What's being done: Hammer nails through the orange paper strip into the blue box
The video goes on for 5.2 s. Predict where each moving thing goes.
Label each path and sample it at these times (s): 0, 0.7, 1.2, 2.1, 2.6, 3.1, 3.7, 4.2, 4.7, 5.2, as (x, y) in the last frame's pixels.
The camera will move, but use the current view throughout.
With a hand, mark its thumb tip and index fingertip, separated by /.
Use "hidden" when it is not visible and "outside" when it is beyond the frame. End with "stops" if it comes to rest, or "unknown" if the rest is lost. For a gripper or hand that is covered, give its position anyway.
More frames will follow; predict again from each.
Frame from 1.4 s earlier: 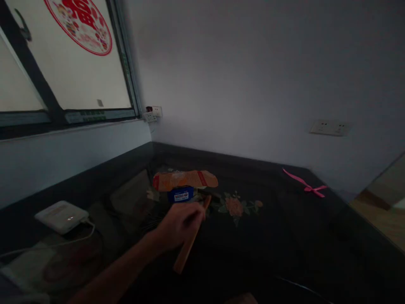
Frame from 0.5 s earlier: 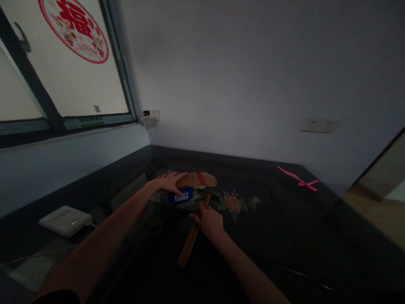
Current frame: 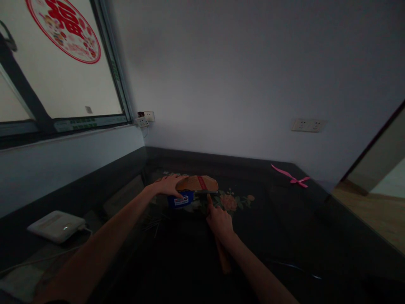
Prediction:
wooden-handled hammer: (215, 224) (281, 258) (283, 260) (287, 263) stops
orange paper strip: (189, 183) (234, 217) (246, 232) (240, 226) (244, 229) stops
blue box: (182, 199) (217, 234) (226, 250) (226, 248) stops
bunch of metal nails: (152, 228) (152, 228) (152, 228) (152, 228) (152, 228) (150, 228) (175, 263) (221, 294) (229, 280) (229, 280)
left hand: (183, 199)/(188, 175) (223, 235)/(233, 202) (236, 255)/(241, 210) (215, 245)/(219, 207) (144, 210)/(149, 208) (159, 228)/(168, 214) (179, 271)/(197, 249) outside (204, 275)/(207, 276) (204, 280)/(206, 282)
right hand: (207, 219)/(210, 212) (269, 242)/(264, 236) unknown

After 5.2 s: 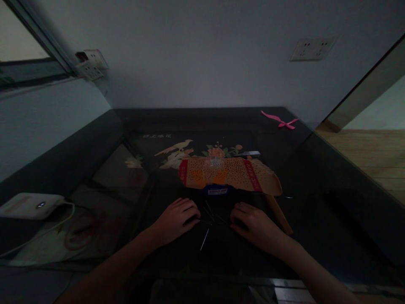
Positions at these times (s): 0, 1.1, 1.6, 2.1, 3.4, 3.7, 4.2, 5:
left hand: (196, 218)/(198, 218) (190, 212)/(194, 212) (190, 210)/(193, 211) (188, 208)/(193, 210) (184, 168)/(183, 159) stops
right hand: (234, 224)/(233, 226) (233, 220)/(228, 224) (232, 220)/(228, 224) (242, 213)/(237, 215) (256, 172)/(255, 165) (254, 172)/(254, 165) (261, 165)/(256, 157) (223, 177)/(214, 169)

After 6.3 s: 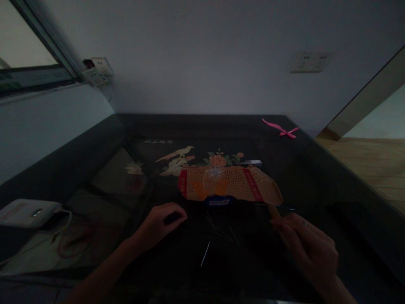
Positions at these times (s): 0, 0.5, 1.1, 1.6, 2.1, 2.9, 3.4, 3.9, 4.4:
wooden-handled hammer: (271, 207) (271, 207) (271, 207) (271, 207) (270, 206) (270, 199) (277, 183) (272, 158) (251, 158)
thin metal nail: (188, 220) (201, 222) (198, 200) (203, 173) (205, 174) (203, 176) stops
left hand: (182, 218)/(185, 219) (192, 223)/(198, 224) (189, 197)/(193, 197) (201, 173)/(202, 171) (203, 173)/(204, 171) (201, 174)/(203, 174) (197, 177)/(199, 178) stops
right hand: (284, 225)/(272, 225) (205, 249)/(202, 246) (201, 239)/(200, 238) (216, 239)/(214, 243) (276, 216)/(277, 210) (272, 203)/(269, 196) (282, 198)/(279, 191) (284, 186)/(284, 183) (269, 186)/(273, 196)

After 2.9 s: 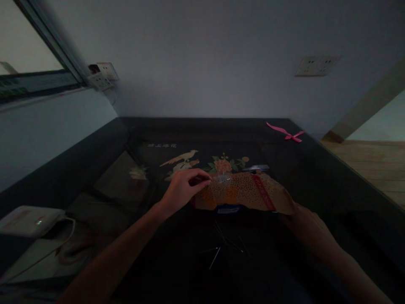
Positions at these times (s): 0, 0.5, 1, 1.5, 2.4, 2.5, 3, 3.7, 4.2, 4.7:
wooden-handled hammer: (280, 207) (287, 190) (287, 167) (267, 168) (246, 187) (250, 179) (263, 178) (320, 190) (301, 196) (296, 199)
left hand: (210, 182)/(211, 182) (206, 185)/(208, 185) (208, 184)/(209, 183) (207, 185)/(208, 184) (207, 185)/(208, 185) (207, 185)/(207, 185) (207, 185)/(209, 182) (198, 251)/(202, 243) (199, 253)/(201, 249) (197, 240)/(199, 244)
right hand: (282, 211)/(278, 203) (293, 206)/(289, 198) (302, 197)/(299, 192) (289, 199)/(290, 208) (277, 205)/(262, 198) (279, 203)/(263, 191) (289, 210)/(283, 211) (331, 219)/(329, 213) (313, 213)/(313, 210) (307, 215)/(308, 212)

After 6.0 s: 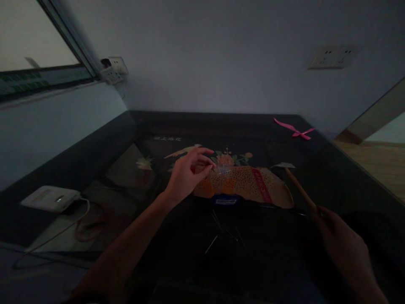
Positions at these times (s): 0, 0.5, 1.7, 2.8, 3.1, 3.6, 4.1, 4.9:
wooden-handled hammer: (302, 192) (301, 193) (276, 164) (252, 169) (253, 170) (247, 166) (243, 171) (244, 171)
thin metal nail: (215, 167) (214, 173) (212, 176) (212, 176) (212, 176) (206, 176) stops
left hand: (212, 166)/(213, 154) (213, 174)/(214, 160) (211, 174)/(211, 175) (211, 175)/(211, 175) (213, 174)/(212, 176) (202, 177)/(203, 174) (206, 175)/(206, 174) (206, 175)/(207, 174)
right hand: (313, 213)/(314, 211) (313, 213)/(311, 214) (292, 196)/(287, 195) (285, 194)/(275, 192) (287, 195)/(279, 194) (278, 189)/(268, 188) (275, 192)/(263, 182) (272, 193)/(262, 183)

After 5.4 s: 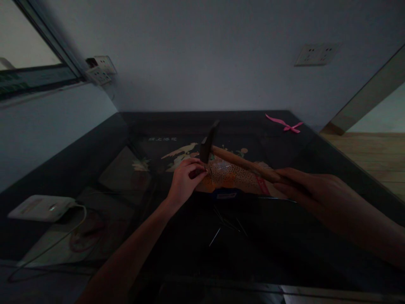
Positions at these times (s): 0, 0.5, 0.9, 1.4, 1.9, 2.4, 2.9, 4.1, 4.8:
wooden-handled hammer: (244, 163) (247, 161) (252, 160) (251, 161) (252, 161) (253, 162) (273, 163) (312, 176) (302, 178)
thin metal nail: (215, 237) (215, 237) (215, 237) (215, 237) (215, 237) (215, 237) (215, 237) (212, 234) (215, 157)
left hand: (205, 172)/(206, 172) (204, 172)/(206, 172) (210, 171)/(210, 170) (211, 170)/(211, 171) (212, 170)/(211, 171) (210, 173)/(210, 166) (197, 219)/(200, 219) (199, 230)/(208, 232) (211, 160)/(209, 150)
right hand: (276, 182)/(262, 174) (276, 180)/(264, 174) (278, 178)/(268, 180) (280, 181)/(270, 180) (281, 180)/(273, 182) (283, 181)/(275, 183) (298, 192)/(291, 187) (309, 197)/(301, 196) (299, 199)/(296, 198)

